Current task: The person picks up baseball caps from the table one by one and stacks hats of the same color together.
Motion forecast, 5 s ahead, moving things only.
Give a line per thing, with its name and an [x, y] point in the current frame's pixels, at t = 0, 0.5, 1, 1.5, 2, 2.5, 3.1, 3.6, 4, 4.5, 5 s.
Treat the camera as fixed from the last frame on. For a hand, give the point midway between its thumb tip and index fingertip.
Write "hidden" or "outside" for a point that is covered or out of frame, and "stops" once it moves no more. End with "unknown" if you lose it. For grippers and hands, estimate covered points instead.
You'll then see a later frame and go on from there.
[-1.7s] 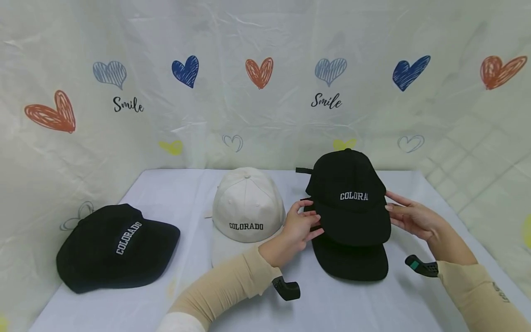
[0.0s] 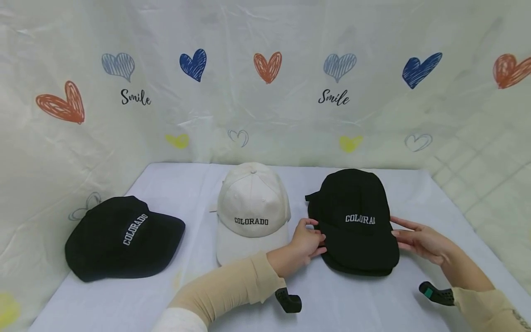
left hand: [330, 229] [329, 229] [327, 230] [327, 230] [328, 230] [327, 229] [323, 229] [303, 224] [276, 220] [222, 218] [182, 234]
right hand: [403, 227] [401, 231] [399, 231] [397, 231] [397, 232] [401, 228] [406, 220] [407, 195] [389, 181] [335, 179] [268, 186]

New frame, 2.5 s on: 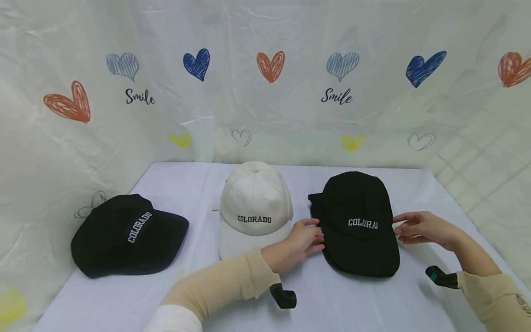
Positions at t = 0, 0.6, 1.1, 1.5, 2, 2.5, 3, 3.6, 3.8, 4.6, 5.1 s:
left hand: [329, 228] [326, 228] [305, 222] [279, 218] [225, 216] [186, 233] [150, 257] [118, 271] [112, 275] stops
right hand: [404, 227] [409, 220] [410, 195] [392, 180] [337, 178] [271, 185] [210, 193] [170, 199] [171, 201] [175, 217] [174, 221]

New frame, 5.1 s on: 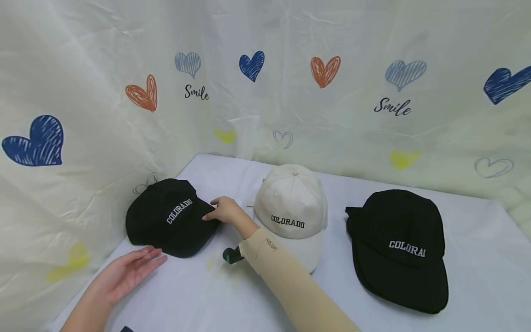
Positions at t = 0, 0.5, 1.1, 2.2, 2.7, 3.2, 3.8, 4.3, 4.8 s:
black baseball cap: [171, 218] [172, 218] [171, 218] [175, 210] [173, 205] [174, 196] [180, 182] [193, 175] [209, 170]
left hand: [156, 247] [156, 246] [151, 246] [159, 234] [157, 228] [156, 219] [154, 203] [166, 195] [178, 188]
right hand: [214, 211] [214, 216] [216, 216] [216, 211] [214, 209] [215, 201] [221, 192] [237, 188] [255, 183]

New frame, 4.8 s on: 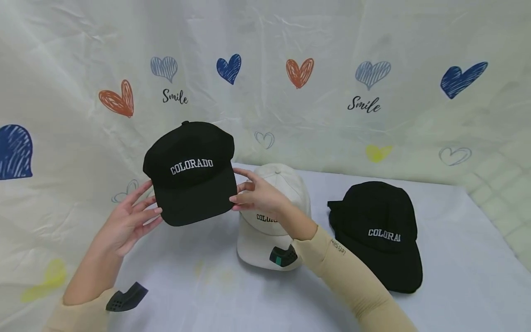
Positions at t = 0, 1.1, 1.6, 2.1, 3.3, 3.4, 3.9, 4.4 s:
black baseball cap: [191, 172] [243, 157] [273, 152] [296, 152] [359, 164] [363, 165] [377, 170] [380, 182]
left hand: [160, 193] [213, 175] [243, 168] [266, 167] [325, 175] [329, 175] [347, 185] [355, 195]
right hand: [238, 184] [290, 174] [320, 172] [344, 172] [410, 186] [414, 186] [429, 192] [430, 205]

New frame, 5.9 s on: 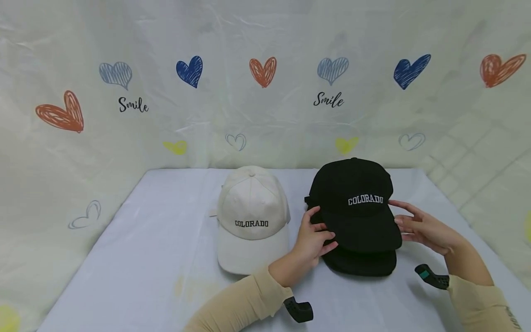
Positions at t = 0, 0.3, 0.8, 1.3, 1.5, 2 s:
black baseball cap: [355, 203] [355, 207] [355, 212] [354, 217] stops
right hand: [402, 213] [400, 211] [400, 218] [399, 221] [398, 219] [395, 222]

